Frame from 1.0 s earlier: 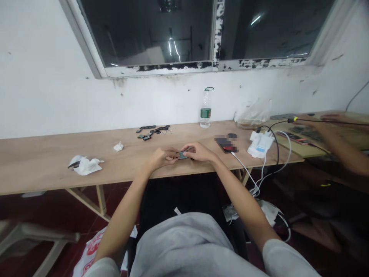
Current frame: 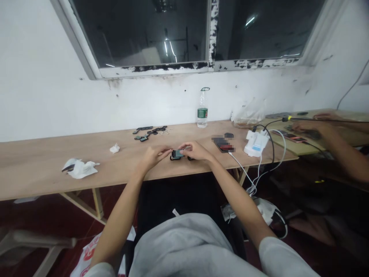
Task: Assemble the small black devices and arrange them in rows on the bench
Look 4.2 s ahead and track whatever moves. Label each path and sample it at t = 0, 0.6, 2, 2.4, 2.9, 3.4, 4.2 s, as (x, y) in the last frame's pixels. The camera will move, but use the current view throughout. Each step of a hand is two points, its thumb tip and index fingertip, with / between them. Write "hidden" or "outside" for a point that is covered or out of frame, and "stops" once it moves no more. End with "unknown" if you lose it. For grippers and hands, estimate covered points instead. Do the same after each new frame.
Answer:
small black device with grey-green screen: (177, 154) (178, 160) stops
left hand: (171, 152)/(172, 151) (163, 159)/(162, 155) (166, 157)/(166, 156) (171, 154)/(173, 151) (173, 157)/(177, 153) (174, 157)/(176, 154) (156, 160)/(155, 155)

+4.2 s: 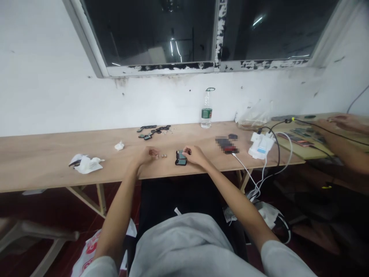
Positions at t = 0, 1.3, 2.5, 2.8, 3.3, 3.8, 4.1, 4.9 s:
small black device with grey-green screen: hidden (194, 148) (183, 152) (183, 151) (183, 150) (199, 148) (195, 150) (194, 149)
left hand: (160, 158)/(158, 154) (168, 153)/(166, 152) (181, 156)/(184, 152) (178, 156)/(184, 151) (179, 155)/(184, 152) (160, 152)/(162, 149) (162, 157)/(165, 154) (166, 157)/(165, 154)
right hand: (183, 153)/(183, 154) (199, 148)/(194, 148) (184, 150)/(182, 149) (184, 150)/(183, 148) (183, 149)/(183, 148) (202, 146)/(202, 145) (198, 148)/(197, 149) (198, 156)/(196, 152)

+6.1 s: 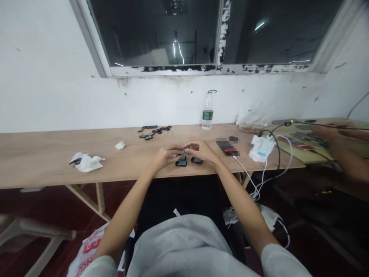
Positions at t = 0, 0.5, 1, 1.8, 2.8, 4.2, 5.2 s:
small black device with grey-green screen: (186, 150) (185, 152) (186, 149) (196, 155) hidden hidden hidden
left hand: (181, 156)/(184, 155) (181, 157)/(185, 154) (176, 149)/(179, 148) (161, 159)/(162, 155) (162, 160)/(161, 153) (176, 156)/(179, 153) (176, 156)/(179, 154)
right hand: (185, 151)/(183, 148) (185, 150)/(183, 148) (188, 146)/(188, 145) (197, 154)/(200, 155) (183, 154)/(183, 155) (181, 153)/(183, 149) (182, 150)/(185, 147)

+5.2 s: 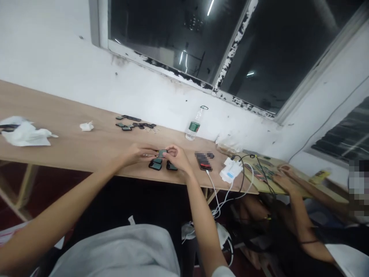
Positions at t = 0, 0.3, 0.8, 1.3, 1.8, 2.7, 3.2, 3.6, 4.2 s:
left hand: (154, 158)/(157, 156) (153, 154)/(155, 152) (135, 150)/(134, 150) (135, 157)/(135, 154) (139, 159)/(142, 154) (138, 155)/(142, 150) (138, 153)/(141, 150) stops
right hand: (162, 153)/(166, 151) (162, 153)/(166, 151) (168, 156)/(168, 153) (165, 156)/(162, 156) (167, 157)/(163, 155) (180, 153)/(176, 152) (176, 154)/(174, 152) (176, 155)/(176, 150) (172, 165)/(177, 165)

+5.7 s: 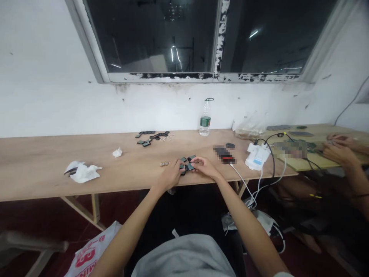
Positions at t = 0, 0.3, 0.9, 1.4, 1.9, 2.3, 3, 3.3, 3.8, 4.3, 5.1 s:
small black device with grey-green screen: (182, 172) (182, 172) (182, 172) (182, 172) (182, 172) (182, 172) (179, 174) (180, 174) (179, 173) (180, 164) (181, 166)
small black device with grey-green screen: (189, 167) (189, 167) (190, 166) (190, 168) (200, 170) (195, 170) hidden hidden hidden hidden hidden
left hand: (183, 169)/(185, 167) (185, 168)/(187, 166) (186, 168)/(189, 164) (188, 171)/(187, 165) (167, 162)/(166, 160) (163, 166)/(162, 160) (162, 166)/(163, 165) (162, 167)/(162, 167) (174, 169)/(176, 168) (176, 164)/(180, 160) (178, 169)/(175, 164)
right hand: (191, 165)/(191, 163) (191, 165)/(191, 163) (191, 164)/(191, 162) (192, 168)/(191, 165) (200, 168)/(202, 166) (197, 168)/(199, 167) (182, 174)/(184, 176) (182, 174)/(183, 174) (180, 176)/(181, 173) (181, 162)/(181, 161) (181, 164)/(180, 163)

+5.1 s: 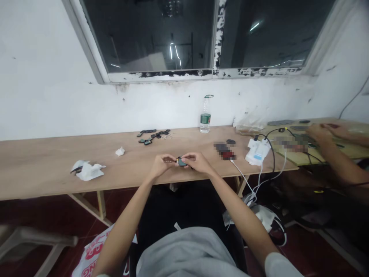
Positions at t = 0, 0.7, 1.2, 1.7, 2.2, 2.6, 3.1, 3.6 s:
small black device with grey-green screen: (182, 162) (182, 168) stops
small black device with grey-green screen: (194, 160) (194, 160) (194, 160) (194, 160) (194, 160) (193, 160) (193, 158) (183, 159)
left hand: (179, 165)/(176, 161) (181, 170)/(184, 168) (180, 170)/(183, 169) (183, 169)/(184, 169) (167, 162)/(169, 159) (165, 162)/(166, 159) (163, 161)/(163, 161) (177, 158)/(181, 155)
right hand: (181, 160)/(180, 160) (187, 167)/(186, 167) (192, 171)/(191, 169) (190, 168)/(188, 169) (197, 161)/(196, 162) (195, 161)/(195, 159) (194, 160)/(194, 158) (183, 158)/(182, 156)

